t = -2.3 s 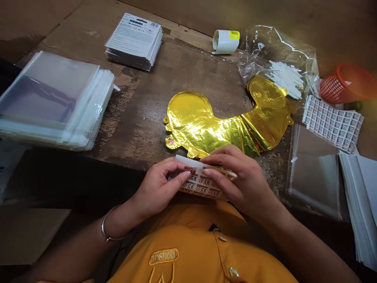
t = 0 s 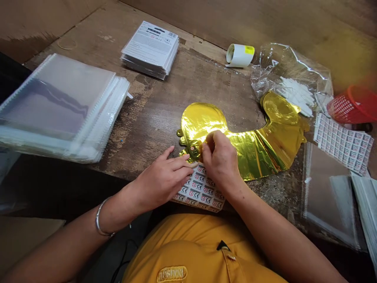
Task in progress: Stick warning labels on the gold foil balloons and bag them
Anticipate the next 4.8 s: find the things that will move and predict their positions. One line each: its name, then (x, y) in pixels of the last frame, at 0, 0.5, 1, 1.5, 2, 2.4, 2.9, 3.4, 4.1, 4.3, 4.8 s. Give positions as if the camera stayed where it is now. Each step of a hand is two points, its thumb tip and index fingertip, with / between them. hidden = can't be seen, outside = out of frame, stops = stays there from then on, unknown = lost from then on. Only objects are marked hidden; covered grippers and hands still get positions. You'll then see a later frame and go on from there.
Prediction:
sheet of CE warning labels: (200, 190) (202, 210) (205, 209) (214, 192) (209, 197) (208, 199) (207, 197) (210, 196) (209, 201) (210, 198) (207, 193)
left hand: (185, 176)/(194, 173) (184, 200)/(189, 199) (188, 196)/(193, 194) (199, 177)/(203, 178) (205, 171)/(205, 174) (203, 174)/(203, 177) (200, 172)/(199, 176) (205, 175)/(201, 178) (203, 171)/(203, 171) (205, 172)/(203, 175) (199, 171)/(199, 175)
right hand: (207, 144)/(205, 142) (200, 160)/(199, 160) (202, 151)/(200, 158) (203, 129)/(208, 148) (207, 124)/(218, 137) (206, 153)/(208, 150) (194, 145)/(197, 146) (193, 140)/(192, 139) (201, 175)/(203, 161) (217, 157)/(219, 162) (305, 121)/(307, 122)

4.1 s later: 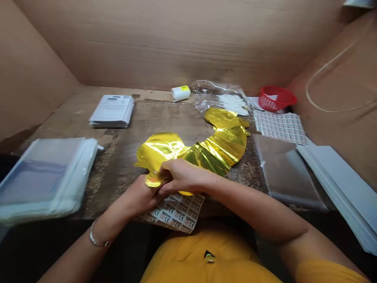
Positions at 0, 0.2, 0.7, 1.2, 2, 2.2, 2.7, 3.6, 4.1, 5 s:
sheet of CE warning labels: (178, 212) (177, 209) (177, 206) (179, 217) (177, 202) (176, 206) (176, 209) (174, 213) (175, 213) (178, 207)
left hand: (167, 188)/(169, 188) (168, 189)/(169, 191) (166, 189)/(168, 193) (165, 201)/(170, 202) (167, 199)/(163, 185) (171, 203)/(159, 172) (175, 203)/(182, 199) (176, 204)/(175, 215) (176, 202)/(179, 205) (171, 204)/(180, 203)
right hand: (160, 192)/(163, 181) (172, 173)/(174, 177) (238, 123)/(239, 122) (194, 181)/(190, 180) (183, 190)/(188, 193) (183, 196)/(189, 194) (188, 197)/(184, 200) (181, 203)/(183, 208) (180, 202)/(182, 204) (185, 197)/(184, 198)

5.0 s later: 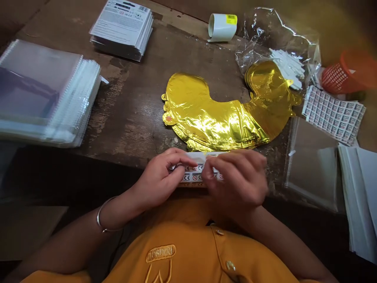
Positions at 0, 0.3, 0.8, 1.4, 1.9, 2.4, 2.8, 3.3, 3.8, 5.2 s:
sheet of CE warning labels: (194, 171) (195, 175) (191, 176) (191, 170) (184, 167) (184, 167) (185, 167) (185, 167) (184, 167) (179, 169)
gold foil balloon: (202, 116) (202, 116) (202, 116) (202, 116) (202, 116) (194, 103) (193, 102) (194, 102) (194, 103) (206, 107)
left hand: (184, 166)/(195, 168) (190, 167)/(194, 169) (189, 169)/(198, 167) (192, 172)/(190, 163) (172, 153)/(178, 141) (173, 144)/(175, 142) (173, 142)/(175, 141) (172, 142)/(176, 141) (172, 143)/(177, 138) (160, 153)/(160, 156)
right hand: (207, 163)/(206, 165) (204, 168)/(202, 163) (196, 167)/(197, 173) (200, 166)/(200, 170) (203, 117)/(203, 122) (185, 112)/(187, 118) (180, 113)/(182, 119) (178, 114)/(182, 121) (179, 114)/(182, 119) (186, 118)/(186, 125)

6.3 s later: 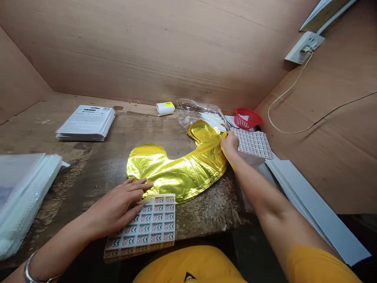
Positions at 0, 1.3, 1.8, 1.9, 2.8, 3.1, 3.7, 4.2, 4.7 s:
sheet of CE warning labels: (144, 228) (261, 142) (256, 143) stops
stack of gold foil balloons: (183, 175) (183, 175) (183, 175) (183, 175) (184, 176) (180, 181) (177, 194) (182, 190) (182, 190)
gold foil balloon: (186, 170) (180, 175) (180, 175) (180, 175) (184, 175) (180, 180) (177, 193) (182, 190) (181, 190)
left hand: (144, 203)/(144, 206) (168, 203)/(175, 193) (165, 205)/(168, 195) (166, 204)/(168, 196) (170, 168)/(169, 162) (169, 176)/(165, 168) (160, 193)/(157, 183) (170, 197)/(171, 179) (171, 196)/(171, 179)
right hand: (224, 137)/(224, 134) (273, 133)/(272, 132) unknown

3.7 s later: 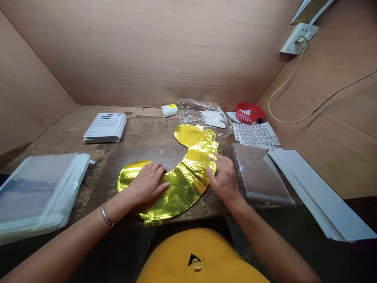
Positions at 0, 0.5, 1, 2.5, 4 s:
stack of gold foil balloons: (184, 182) (188, 181) (188, 181) (182, 174) (172, 178)
gold foil balloon: (184, 182) (188, 181) (188, 181) (182, 173) (171, 178)
left hand: (169, 183)/(166, 174) (178, 186)/(178, 171) (178, 185)/(178, 171) (171, 183)/(169, 171) (122, 173)/(120, 180)
right hand: (208, 165)/(207, 157) (203, 128)/(204, 130) (193, 131)/(193, 133) (184, 122)/(182, 119) (178, 183)/(171, 178)

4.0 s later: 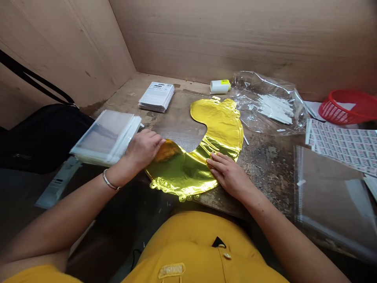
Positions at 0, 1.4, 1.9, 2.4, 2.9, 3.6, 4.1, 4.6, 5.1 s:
stack of gold foil balloons: (206, 161) (217, 151) stops
gold foil balloon: (206, 161) (210, 178) (216, 162) (219, 152) (215, 154) (207, 149) (210, 147) (214, 150) (210, 144)
left hand: (165, 141)/(161, 147) (180, 139)/(187, 136) (216, 166)/(218, 166) (198, 172)/(209, 168) (196, 160)/(203, 152) (197, 145)/(200, 133) (205, 194)/(212, 178) (206, 193)/(213, 179) (183, 127)/(178, 119)
right hand: (212, 169)/(206, 161) (226, 205)/(214, 202) (249, 155)/(246, 160) (215, 125)/(215, 128) (212, 129)/(211, 129) (207, 164)/(210, 144) (211, 162)/(211, 143) (248, 205)/(243, 177) (215, 175)/(208, 163)

